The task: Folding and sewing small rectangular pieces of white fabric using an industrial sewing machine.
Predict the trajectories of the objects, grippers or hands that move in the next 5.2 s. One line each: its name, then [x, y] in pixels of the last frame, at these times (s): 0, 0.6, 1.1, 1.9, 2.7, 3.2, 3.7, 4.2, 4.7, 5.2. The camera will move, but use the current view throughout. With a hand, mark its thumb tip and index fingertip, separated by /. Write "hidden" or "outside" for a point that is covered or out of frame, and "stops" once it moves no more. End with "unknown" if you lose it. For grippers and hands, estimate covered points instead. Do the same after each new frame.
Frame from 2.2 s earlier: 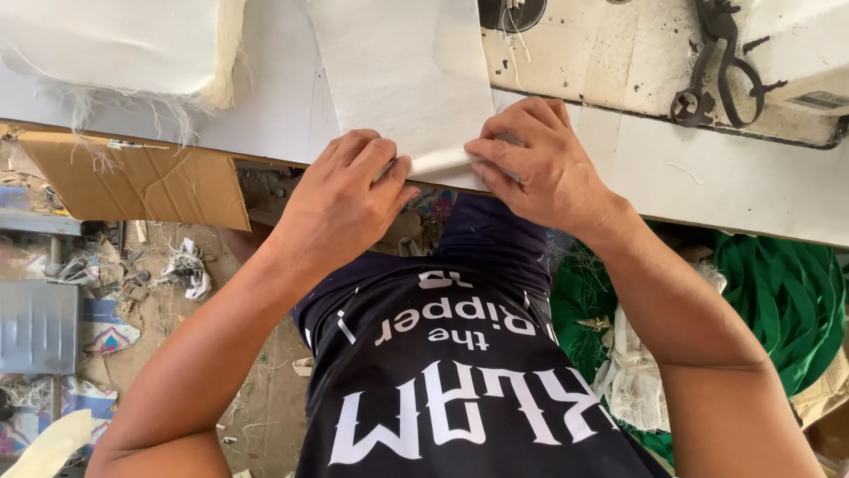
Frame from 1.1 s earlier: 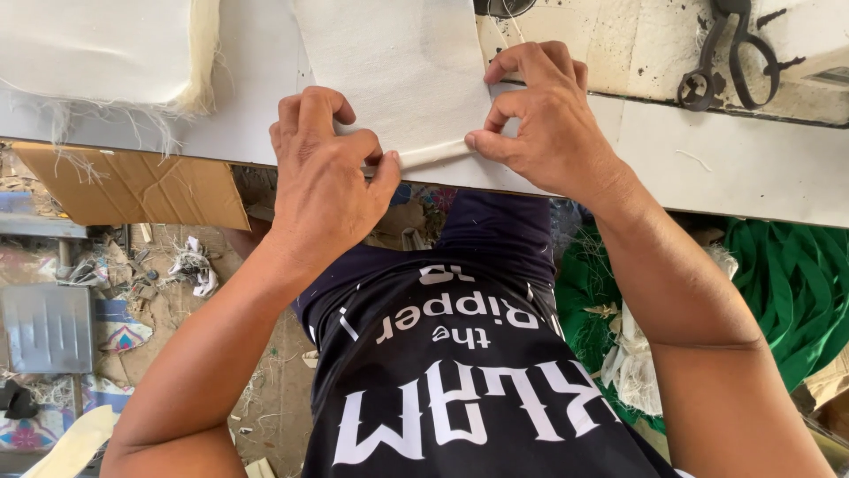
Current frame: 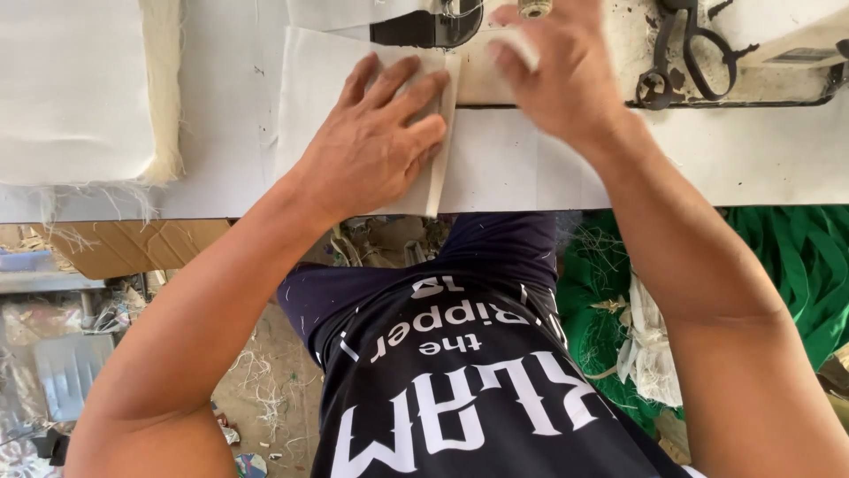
white fabric piece: [365, 117] [370, 93] [369, 82] [371, 72] hidden hidden outside stops
white fabric piece: hidden hidden hidden hidden hidden [87, 115] [58, 74] [369, 134] [375, 126] [380, 120]
left hand: [434, 142]/[420, 137] [443, 97]/[431, 89] [431, 65]/[419, 71] [419, 153]/[437, 140] [326, 66]/[286, 77] [96, 155]/[80, 125] [159, 107]/[153, 111] [389, 217]/[391, 215] [397, 208]/[392, 198] [384, 206]/[369, 204]
right hand: [472, 58]/[475, 34] [454, 80]/[452, 45] unknown

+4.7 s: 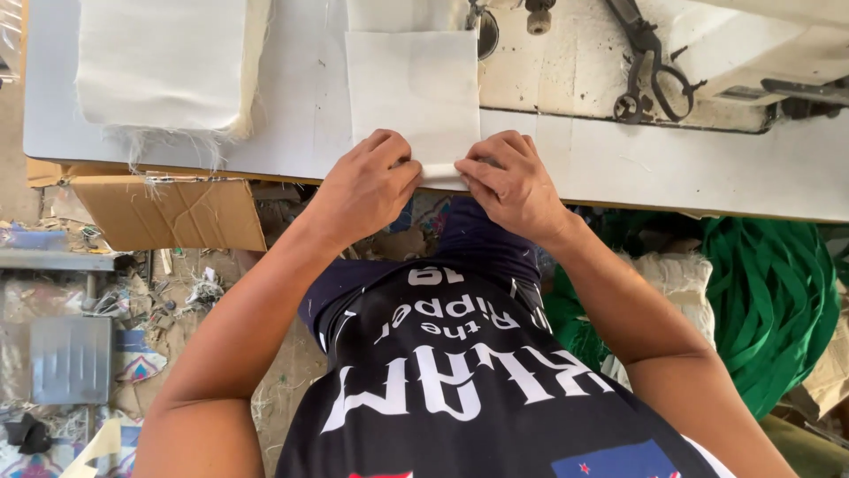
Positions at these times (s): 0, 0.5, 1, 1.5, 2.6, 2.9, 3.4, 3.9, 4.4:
white fabric piece: [413, 106] [418, 100] [416, 105] [404, 131] [407, 86] [411, 72] [412, 66] [413, 62] outside
left hand: [421, 176]/[417, 168] [413, 169]/[400, 169] [408, 162]/[376, 172] [455, 167]/[460, 149] [466, 109]/[462, 78] [465, 97]/[465, 77] [445, 132]/[469, 120] [441, 137]/[466, 132] [441, 74]/[468, 69]
right hand: [462, 170]/[459, 165] [466, 164]/[471, 166] [467, 162]/[487, 171] [472, 93]/[506, 56] [472, 103]/[478, 67] [475, 104]/[473, 66] [477, 165]/[478, 117] [470, 178]/[470, 130] [475, 104]/[470, 65]

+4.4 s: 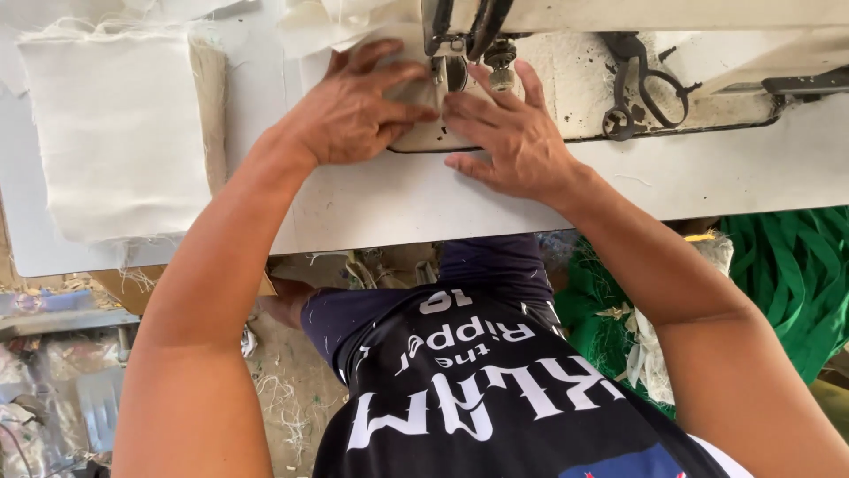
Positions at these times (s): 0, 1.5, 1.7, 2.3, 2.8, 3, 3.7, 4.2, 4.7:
white fabric piece: [369, 60] [368, 79] [368, 79] [368, 79] [368, 79] [368, 79] [368, 79] [368, 79] hidden
white fabric piece: hidden [413, 148] [411, 150] [408, 148] [406, 143] [404, 146] [390, 188] [381, 144] [381, 132]
left hand: [412, 127]/[439, 118] [442, 262]/[427, 225] [434, 239]/[430, 224] [428, 243]/[417, 232] [409, 230]/[412, 225] [409, 219]/[407, 208] [445, 220]/[444, 209] [441, 169]/[434, 145] [440, 157]/[434, 131]
right hand: [450, 162]/[441, 113] [472, 225]/[467, 195] [467, 266]/[463, 236] [464, 235]/[464, 226] [470, 222]/[480, 220] [471, 213]/[489, 218] [461, 148]/[483, 120] [457, 172]/[451, 121] [450, 163]/[450, 118]

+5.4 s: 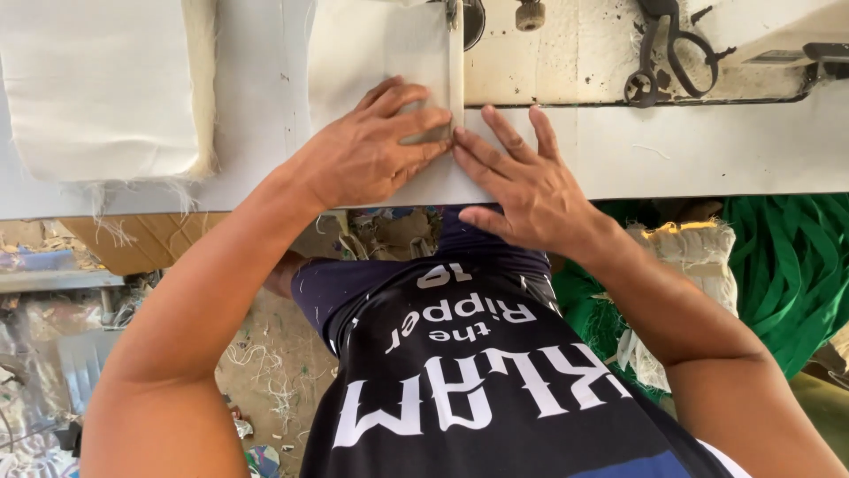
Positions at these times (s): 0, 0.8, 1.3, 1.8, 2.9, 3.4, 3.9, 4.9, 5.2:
white fabric piece: [385, 73] hidden hidden outside outside outside outside hidden hidden
white fabric piece: hidden hidden hidden hidden hidden [365, 164] [382, 116] [384, 123] [388, 121]
right hand: [461, 215]/[453, 137] [464, 70]/[463, 17] [495, 44]/[489, 17] [493, 48]/[489, 25] [498, 42]/[490, 27] [501, 127]/[494, 100] [462, 214]/[448, 176] [452, 193]/[449, 175] [459, 185]/[463, 178]

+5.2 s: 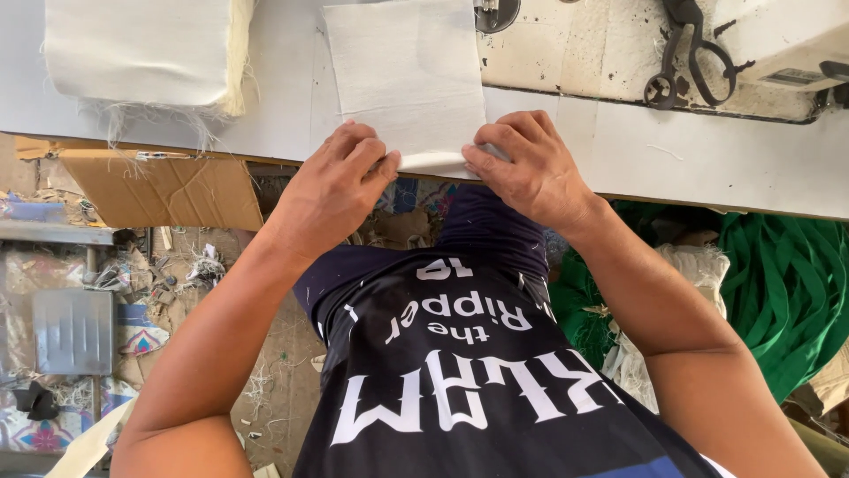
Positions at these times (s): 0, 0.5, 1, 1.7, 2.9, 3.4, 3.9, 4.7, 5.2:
white fabric piece: [405, 86] [414, 80] [410, 79] [429, 71] [431, 59] [427, 47] [430, 46] outside outside
left hand: [389, 170]/[389, 161] [390, 154]/[396, 149] [410, 176]/[431, 154] [473, 116]/[476, 75] [470, 111]/[464, 73] [470, 99]/[466, 64] [469, 81]/[453, 68] [461, 61]/[486, 54] outside
right hand: [466, 159]/[471, 154] [479, 144]/[493, 152] [475, 141]/[494, 144] [490, 102]/[495, 64] [485, 94]/[496, 57] [484, 84]/[497, 51] [494, 86]/[492, 38] [488, 99]/[487, 42] [499, 47]/outside

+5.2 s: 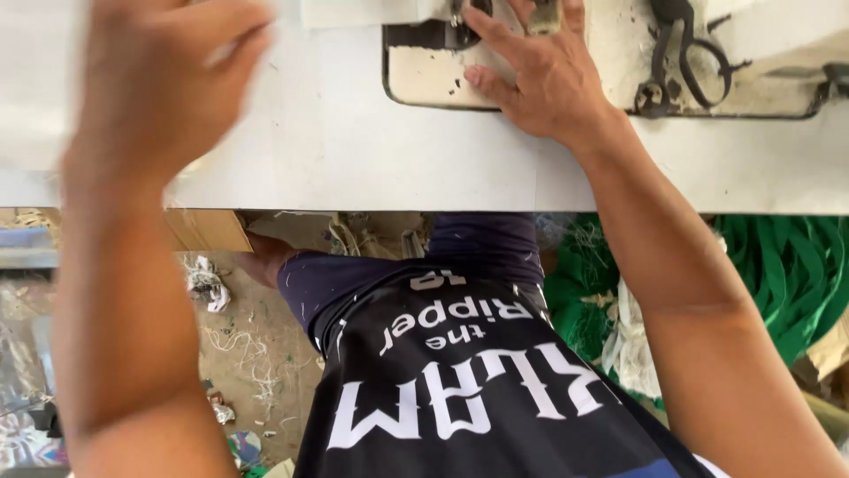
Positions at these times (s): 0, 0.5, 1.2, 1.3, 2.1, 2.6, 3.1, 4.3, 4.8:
white fabric piece: hidden [64, 12] [355, 110] [361, 120] [360, 115] [362, 113] [366, 117] [375, 98] [378, 98]
left hand: [256, 35]/[246, 30] [107, 109]/[100, 98] [409, 212]/[406, 183] [401, 201]/[398, 198] [391, 202]/[385, 206] [391, 199]/[363, 196] [375, 190]/[355, 186] [459, 111]/[446, 72] [457, 102]/[451, 62]
right hand: [471, 68]/[470, 5] [594, 32]/outside [446, 223]/[438, 181] [442, 217]/[439, 183] [433, 194]/[438, 183] [442, 184]/[457, 180] [444, 175]/[466, 181] [464, 106]/[462, 62] [460, 90]/[466, 66]

